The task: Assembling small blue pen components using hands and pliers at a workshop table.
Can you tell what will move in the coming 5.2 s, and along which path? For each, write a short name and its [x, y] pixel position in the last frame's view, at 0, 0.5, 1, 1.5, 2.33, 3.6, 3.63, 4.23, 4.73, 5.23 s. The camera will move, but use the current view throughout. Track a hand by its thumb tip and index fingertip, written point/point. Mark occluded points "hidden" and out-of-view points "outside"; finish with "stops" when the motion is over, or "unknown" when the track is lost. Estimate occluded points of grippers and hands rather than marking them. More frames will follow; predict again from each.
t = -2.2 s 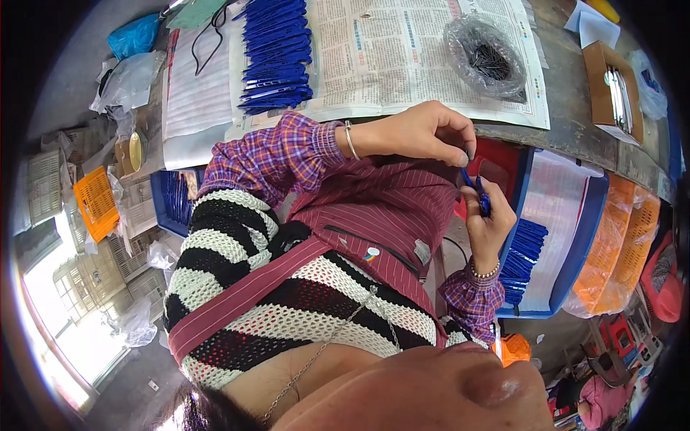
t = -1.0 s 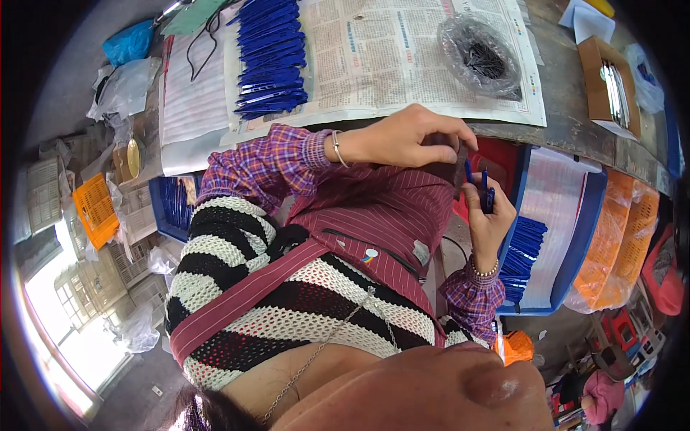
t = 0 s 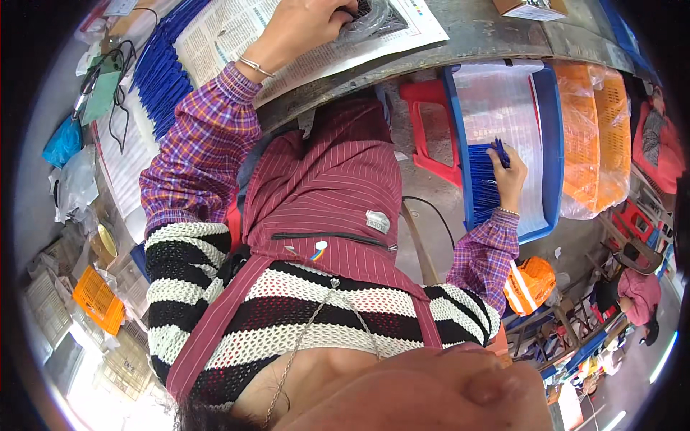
bunch of blue pen barrels: [501, 154] [487, 149] [504, 148] [450, 145] [425, 147] stops
left hand: [345, 13]/[348, 9] [345, 13]/[349, 7] [356, 4]/outside [369, 38]/[368, 28] [388, 124]/[402, 111] [374, 128]/[390, 115] [374, 127]/[390, 115] [381, 129]/[390, 115] [379, 131]/[386, 119] [360, 140]/[370, 128]
right hand: [492, 149]/[497, 143] [481, 154]/[481, 143] [483, 144]/[484, 138] [423, 143]/[435, 135] [402, 147]/[410, 136] [401, 147]/[407, 137] [401, 147]/[407, 137] [405, 146]/[408, 133] [406, 150]/[407, 138] [409, 149]/[412, 138]

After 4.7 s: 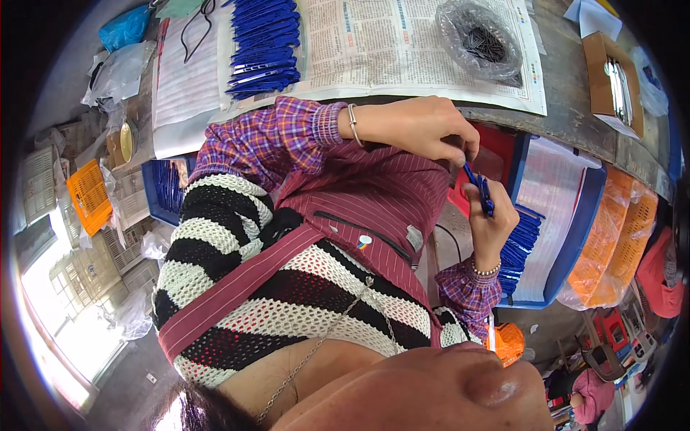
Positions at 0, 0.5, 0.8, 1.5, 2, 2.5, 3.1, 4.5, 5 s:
bunch of blue pen barrels: [483, 193] [486, 191] [505, 160] [496, 12] outside outside outside outside outside
left hand: [459, 163]/[468, 155] [442, 163]/[453, 157] [427, 128]/[436, 124] [382, 107]/[382, 95] [380, 123]/[380, 109] [368, 117]/[365, 105] [356, 109]/[356, 99] [347, 104]/[345, 93] [346, 102]/[345, 91]
right hand: [469, 188]/[477, 179] [470, 188]/[478, 180] [488, 157]/[495, 151] outside outside outside outside outside outside

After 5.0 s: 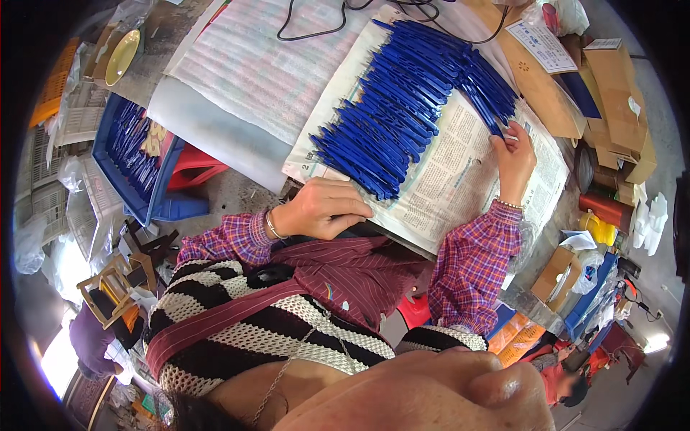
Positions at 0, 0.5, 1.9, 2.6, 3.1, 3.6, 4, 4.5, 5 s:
left hand: [360, 219]/[365, 214] [359, 217]/[364, 213] [494, 243]/[502, 245] [491, 216]/[502, 218] [494, 216]/[498, 215] [493, 214]/[499, 216] [495, 210]/[503, 216] [498, 217]/[505, 221] [501, 210]/[509, 219]
right hand: [495, 139]/[508, 124] [504, 124]/[517, 110] [489, 265]/[503, 253] [483, 277]/[486, 277] [483, 300]/[480, 299] [483, 299]/[468, 306] [482, 299]/[467, 306] [454, 301]/[458, 294] [438, 301]/[442, 296]

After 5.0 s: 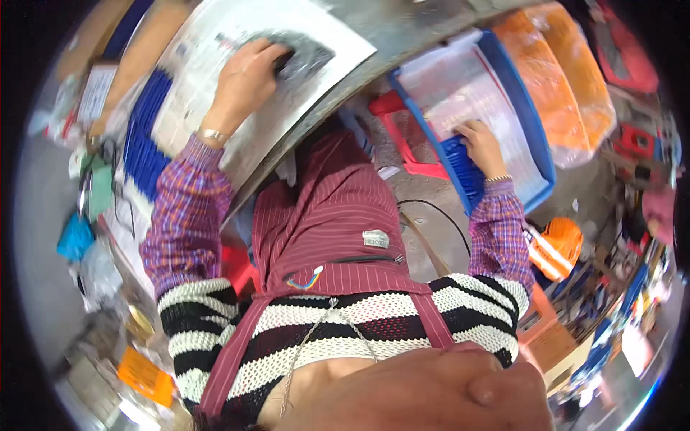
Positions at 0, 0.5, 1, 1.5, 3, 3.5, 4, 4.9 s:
blue pen barrel: hidden [430, 120] [427, 159] [423, 158] [436, 167] [458, 165] hidden hidden
left hand: [266, 65]/[284, 49] [250, 73]/[265, 60] [256, 70]/[266, 61] [258, 73]/[269, 61] [277, 73]/[290, 63] [383, 121]/[404, 116] [435, 280]/[427, 252] [407, 270]/[458, 259]
right hand: [463, 139]/[458, 132] [437, 134]/[437, 123] [432, 175]/[434, 165] [427, 175]/[428, 165] [439, 179]/[439, 169] [454, 172]/[455, 163] [435, 185]/[433, 173] [418, 171]/[417, 160]

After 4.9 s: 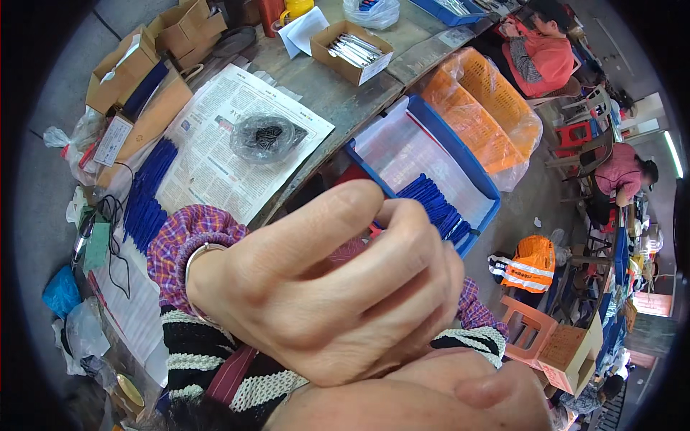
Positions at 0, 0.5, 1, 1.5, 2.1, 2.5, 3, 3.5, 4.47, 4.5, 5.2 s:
blue pen barrel: hidden hidden [344, 221] [313, 213] [322, 205] [320, 208] [314, 208] [334, 194] [400, 192] stops
left hand: [400, 277]/[434, 255] [338, 239]/[351, 227] [297, 220]/[305, 205] [289, 209]/[291, 201] [297, 203]/[298, 195] [299, 207]/[300, 199] [291, 202]/[296, 195] [291, 197]/[296, 186] [252, 149]/[252, 141] stops
right hand: [384, 234]/[382, 224] [364, 246]/[361, 236] [347, 230]/[343, 219] [320, 220]/[313, 208] [326, 213]/[321, 202] [325, 215]/[319, 204] [318, 215]/[314, 203] [333, 204]/[331, 194] [401, 198]/[398, 189] [402, 199]/[398, 190] [408, 203]/[399, 192]

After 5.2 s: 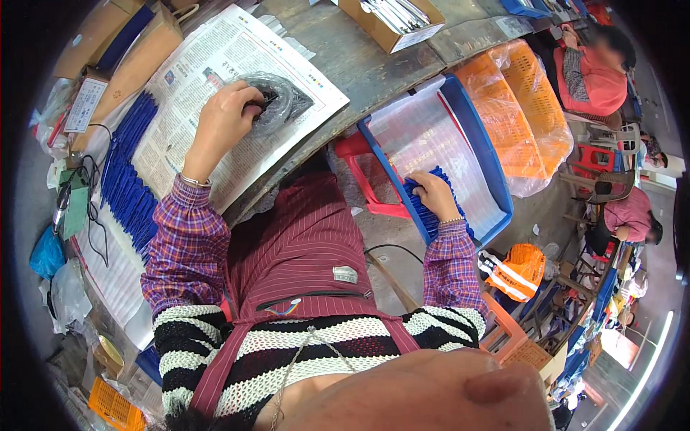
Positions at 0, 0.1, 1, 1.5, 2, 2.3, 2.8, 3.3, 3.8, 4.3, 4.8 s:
blue pen barrel: [412, 183] [412, 182] [434, 172] hidden hidden hidden hidden [343, 177] [353, 173] [343, 181] [336, 195]
left hand: [254, 109]/[257, 100] [252, 108]/[259, 97] [252, 111]/[265, 97] [282, 164]/[286, 155] [264, 168]/[264, 154] [272, 169]/[272, 154] [281, 188]/[283, 175] [296, 187]/[298, 178] [311, 182]/[313, 170] [296, 181]/[297, 171] [305, 192]/[299, 183]
right hand: [416, 191]/[409, 177] [416, 192]/[409, 178] [424, 176]/[422, 170] [351, 180]/[345, 174] [308, 161]/[310, 157] [306, 158]/[310, 154] [317, 175]/[321, 168] [322, 192]/[324, 178] [330, 184]/[330, 172] [318, 192]/[320, 177] [322, 195]/[322, 183]

